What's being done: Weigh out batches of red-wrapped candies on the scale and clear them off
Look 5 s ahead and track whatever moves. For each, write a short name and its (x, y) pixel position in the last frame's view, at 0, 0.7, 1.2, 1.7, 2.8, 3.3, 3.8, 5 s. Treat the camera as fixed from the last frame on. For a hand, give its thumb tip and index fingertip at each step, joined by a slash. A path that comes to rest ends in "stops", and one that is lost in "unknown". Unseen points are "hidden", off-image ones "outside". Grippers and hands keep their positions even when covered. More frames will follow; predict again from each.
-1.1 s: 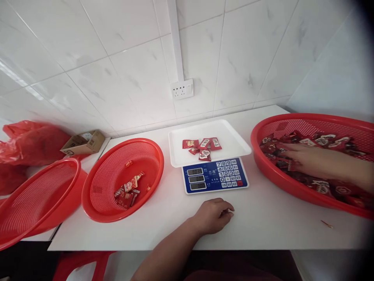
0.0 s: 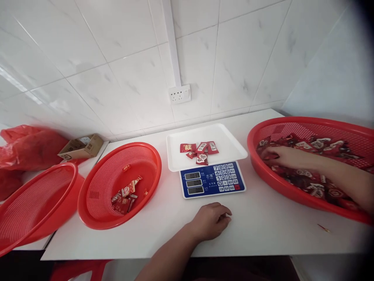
dark red snack packet: hidden hidden (287, 133) (229, 227) (237, 229) (236, 233) stops
small red candy: hidden hidden hidden (205, 204) (182, 158) stops
small red candy: hidden hidden hidden hidden (220, 209) (217, 208) (215, 213) (207, 195)
left hand: (228, 219)/(233, 216) (228, 220)/(234, 217) (228, 221)/(234, 217) (216, 204)/(216, 200) (215, 203)/(213, 192) (217, 211)/(218, 210) (220, 217)/(216, 219) (204, 196)/(207, 206)

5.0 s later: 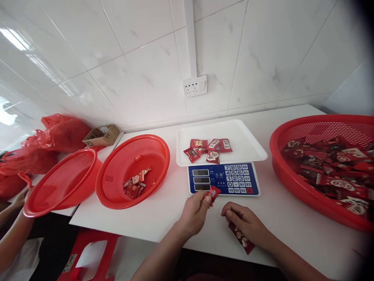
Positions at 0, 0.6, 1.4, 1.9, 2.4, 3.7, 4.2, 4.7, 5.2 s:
dark red snack packet: (242, 237) (243, 239) (226, 217) (223, 213) (211, 182) (233, 205) (229, 205) (231, 206) (227, 206)
small red candy: (213, 193) (202, 159) (202, 159) (202, 159) (202, 159) hidden hidden hidden hidden
left hand: (210, 194)/(212, 204) (202, 171)/(200, 164) (225, 217)/(223, 221) (227, 217)/(224, 223) (211, 187)/(213, 180) (214, 162)/(210, 153) (198, 161)/(197, 152) (200, 156)/(201, 151) (209, 168)/(207, 158)
right hand: (224, 208)/(224, 218) (225, 208)/(222, 217) (225, 206)/(223, 213) (230, 206)/(233, 217) (230, 208)/(222, 199) (240, 206)/(228, 205) (236, 205)/(226, 204) (237, 205)/(228, 204) (232, 205)/(223, 205)

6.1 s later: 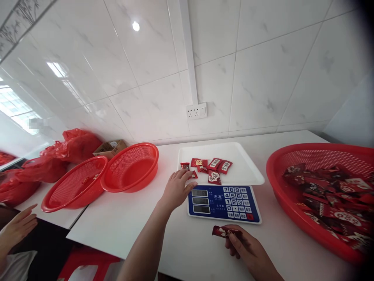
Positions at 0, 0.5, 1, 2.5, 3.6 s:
dark red snack packet: (225, 233) (225, 233) (225, 233) (226, 235) (235, 228)
left hand: (195, 182)/(194, 173) (196, 176)/(195, 167) (195, 175)/(196, 167) (232, 169)/(229, 164) (230, 217)/(230, 210)

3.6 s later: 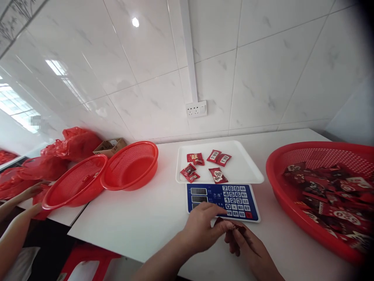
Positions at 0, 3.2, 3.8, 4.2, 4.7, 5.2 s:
dark red snack packet: (233, 226) (236, 259) (231, 249) (220, 236) (225, 235) (221, 238)
left hand: (228, 216)/(228, 209) (235, 259)/(236, 256) (233, 252)/(230, 246) (226, 238)/(228, 235) (212, 226)/(216, 219) (151, 176)/(148, 174)

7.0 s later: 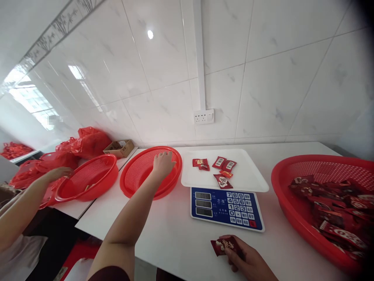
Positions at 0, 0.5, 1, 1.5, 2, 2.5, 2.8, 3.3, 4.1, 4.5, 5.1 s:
dark red snack packet: (224, 246) (224, 245) (224, 245) (224, 244) (223, 246) (224, 246) (223, 247) (224, 246) (225, 246) (224, 247) (226, 235)
red candy with yellow label: (200, 162) (202, 161) (185, 153) (161, 171) (161, 171) (161, 171) (161, 171) (161, 171) hidden hidden hidden
red candy with round white label: (223, 181) (223, 181) (223, 181) (225, 182) (203, 172) (186, 164) hidden hidden hidden hidden hidden
pair of red candies with white labels: (224, 164) (224, 164) (224, 164) (224, 164) (224, 164) (224, 164) (224, 164) (230, 163) (191, 158) (179, 164) (159, 174)
small red candy: (169, 175) (150, 175) stops
small red candy: (165, 184) (140, 186) stops
left hand: (175, 161)/(173, 154) (209, 167)/(205, 159) (184, 160)/(188, 157) (232, 181)/(230, 172) (237, 197)/(229, 184) (190, 156)/(186, 159) (180, 156)/(177, 158) (234, 167)/(229, 162) (190, 163)/(197, 157) (171, 172)/(170, 163) (221, 226)/(223, 228)

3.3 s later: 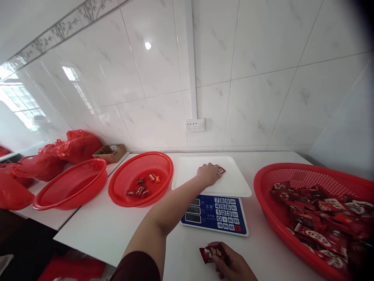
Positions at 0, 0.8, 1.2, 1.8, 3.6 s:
dark red snack packet: (212, 253) (213, 254) (212, 255) (214, 242) (206, 184)
pair of red candies with white labels: (219, 170) (182, 165) (170, 170) (150, 180) (150, 180)
left hand: (222, 174)/(218, 169) (181, 170)/(188, 163) (162, 178)/(161, 169) (208, 232)/(210, 234) (221, 253)/(222, 252)
right hand: (210, 252)/(206, 249) (209, 252)/(205, 249) (209, 253)/(205, 248) (212, 238)/(209, 245) (296, 203)/(295, 199)

